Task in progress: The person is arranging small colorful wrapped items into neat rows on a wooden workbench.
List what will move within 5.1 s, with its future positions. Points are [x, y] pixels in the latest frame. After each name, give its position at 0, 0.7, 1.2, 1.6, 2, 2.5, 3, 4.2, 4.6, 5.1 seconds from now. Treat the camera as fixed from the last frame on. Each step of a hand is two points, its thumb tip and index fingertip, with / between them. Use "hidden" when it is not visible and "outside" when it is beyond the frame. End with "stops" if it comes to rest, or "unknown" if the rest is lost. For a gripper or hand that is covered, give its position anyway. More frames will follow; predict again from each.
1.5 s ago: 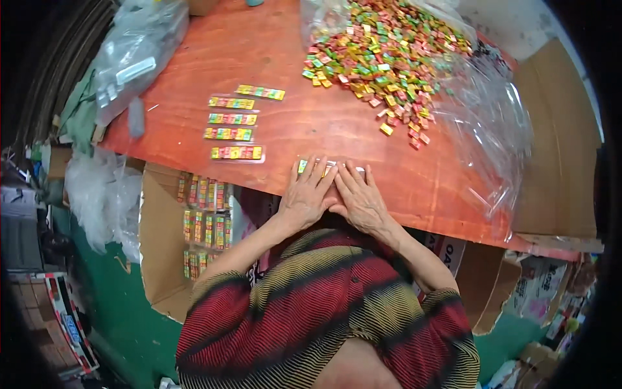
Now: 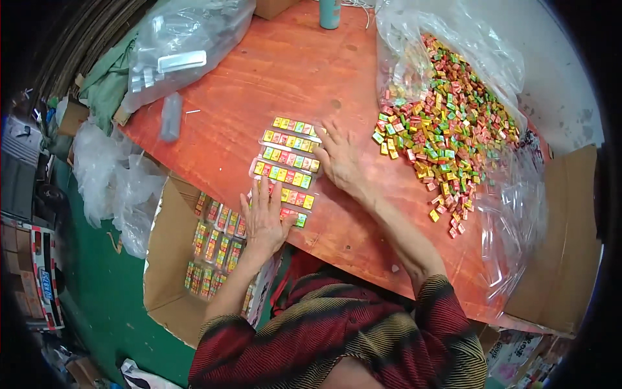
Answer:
filled clear candy tray: [294, 126] [295, 120] [294, 97] [296, 79] [297, 50] [296, 34] [297, 29] [307, 27] stops
filled clear candy tray: [290, 141] [286, 133] [287, 106] [289, 87] [293, 55] [293, 38] [294, 33] stops
filled clear candy tray: [291, 159] [284, 150] [285, 122] [290, 100] [295, 65] [293, 45] [294, 41] stops
filled clear candy tray: [282, 175] [283, 166] [280, 136] [281, 112] [281, 75] [284, 53] [284, 48] stops
filled clear candy tray: [288, 196] [287, 186] [282, 154] [286, 128] [284, 86] [286, 61] [285, 55] stops
filled clear candy tray: [280, 215] [277, 200] [272, 166] [273, 138] [280, 95] [279, 72] [277, 65] stops
left hand: [301, 215]/[277, 183] [315, 212]/[298, 176] [309, 172]/[292, 143] [309, 145]/[293, 119] [305, 100]/[288, 80] [298, 77]/[285, 60] [295, 71]/[284, 53] [286, 56]/[281, 44] [389, 155]/[398, 142] [435, 247]/[458, 235]
right hand: [313, 156]/[314, 133] [301, 152]/[307, 123] [310, 128]/[315, 103] [368, 217]/[377, 190] [369, 238]/[380, 213] [366, 247]/[376, 222] unknown

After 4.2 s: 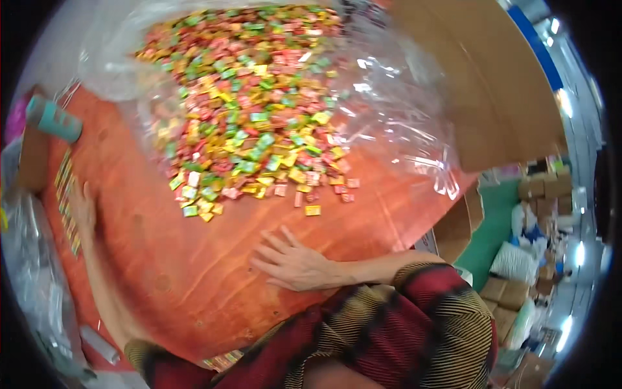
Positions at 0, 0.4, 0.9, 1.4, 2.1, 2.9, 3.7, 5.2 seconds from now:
clear plastic tray: hidden hidden [371, 187] [354, 228] [307, 273] [295, 278] [296, 282] [302, 277]
clear plastic tray: hidden hidden hidden [396, 202] [347, 236] [355, 222] [357, 235] [360, 246]
left hand: [92, 183]/[81, 176] [226, 202]/[220, 182] [352, 207]/[363, 181] [344, 238]/[350, 227] [313, 273]/[308, 263] [277, 275]/[272, 266] [287, 274]/[280, 269] [274, 210]/[264, 199]
right hand: [272, 281]/[257, 257] [286, 262]/[277, 248] [367, 204]/[367, 197] [388, 210]/[386, 204] [340, 244]/[338, 235] [299, 279]/[294, 271] [352, 246]/[349, 239] [269, 193]/[257, 184]

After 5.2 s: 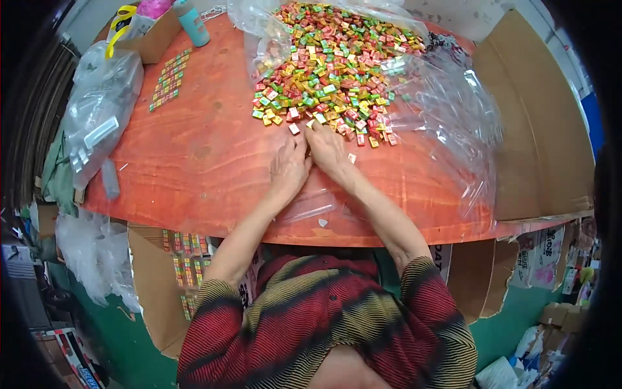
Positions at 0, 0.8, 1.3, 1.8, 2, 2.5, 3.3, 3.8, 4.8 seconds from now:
row of colorful wrapped candies: hidden hidden [291, 157] [291, 161] [293, 160] [294, 154] [302, 159] [288, 155] [321, 162]
left hand: [311, 159]/[307, 146] [307, 157]/[305, 146] [296, 167]/[289, 157] [301, 169]/[290, 152] [298, 169]/[290, 155] [301, 170]/[293, 143] [308, 170]/[304, 150] [292, 164]/[285, 145] [320, 173]/[325, 153]
right hand: [313, 143]/[307, 132] [321, 127]/[322, 123] [309, 156]/[306, 147] [297, 136]/[296, 129] [282, 114]/[279, 111] [310, 158]/[309, 144] [320, 162]/[317, 148] [308, 159]/[307, 152] [337, 177]/[334, 152]

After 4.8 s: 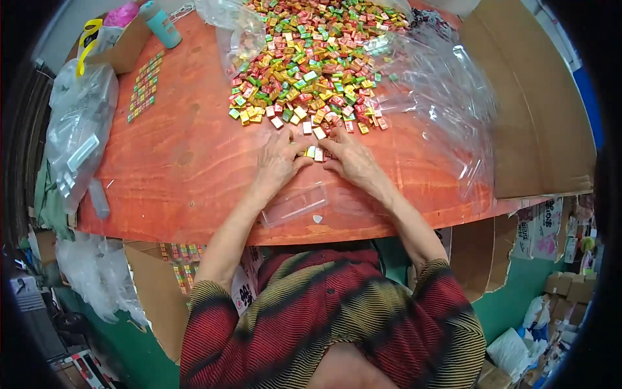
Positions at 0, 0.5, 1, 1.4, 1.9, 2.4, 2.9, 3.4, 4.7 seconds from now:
clear plastic tray: [294, 205] [294, 205] [294, 205] [294, 205] [294, 205] [286, 202] [284, 200] [266, 191] [202, 182]
clear plastic tray: [363, 205] [363, 205] [363, 205] [363, 205] [363, 205] [363, 205] [363, 205] [359, 200] [333, 190]
row of colorful wrapped candies: [311, 153] [316, 155] [317, 156] [312, 159] [296, 200] [288, 201] [284, 199] [266, 191] [202, 182]
left hand: [312, 164]/[314, 142] [312, 166]/[315, 147] [314, 168]/[317, 148] [306, 168]/[308, 151] [290, 207]/[290, 187] [282, 218]/[274, 192] [290, 226]/[272, 192] [294, 218]/[285, 186] [289, 162]/[288, 137]
right hand: [329, 166]/[324, 141] [348, 165]/[347, 149] [329, 167]/[324, 150] [329, 167]/[323, 154] [317, 204]/[311, 188] [318, 206]/[309, 190] [302, 231]/[302, 191] [336, 213]/[333, 194] [337, 194]/[335, 179]

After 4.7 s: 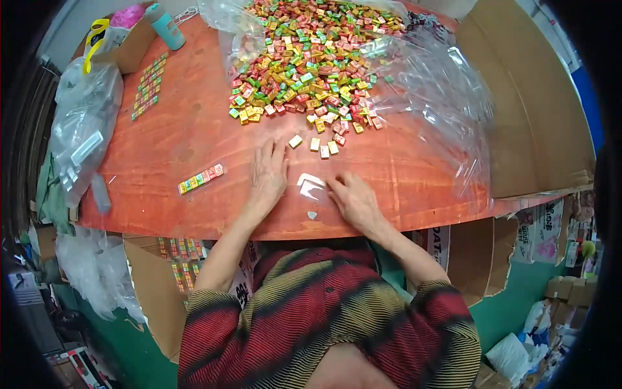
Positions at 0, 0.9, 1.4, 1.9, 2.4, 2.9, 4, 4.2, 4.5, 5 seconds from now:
clear plastic tray: [328, 189] [322, 201] stops
row of colorful wrapped candies: hidden [298, 142] [299, 145] [301, 146] [297, 147] [314, 150] [317, 151] stops
left hand: [286, 161]/[285, 137] [289, 151]/[294, 137] [291, 152]/[280, 147] [296, 155]/[297, 136] [299, 158]/[295, 136] [313, 161]/[317, 140] [316, 164]/[318, 142] [317, 163]/[320, 143] [316, 163]/[319, 144] [313, 163]/[315, 143]
right hand: [333, 193]/[331, 178] [308, 153]/[312, 140] [312, 147]/[315, 142] [320, 155]/[314, 140] [318, 146]/[318, 140] [328, 164]/[323, 142] [346, 152]/[336, 140] [346, 154]/[340, 143] [351, 151]/[350, 144] [336, 155]/[336, 139]

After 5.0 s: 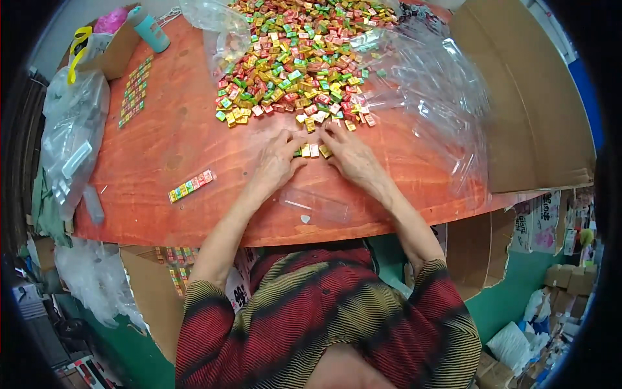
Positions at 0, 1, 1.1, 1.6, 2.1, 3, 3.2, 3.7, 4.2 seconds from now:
right hand: [329, 154]/[328, 138] [350, 162]/[352, 144] [350, 161]/[354, 138] [344, 135]/[348, 127] [334, 112]/[346, 109] [338, 120]/[341, 115] [337, 121]/[340, 115] [335, 170]/[338, 145] [337, 171]/[336, 147]

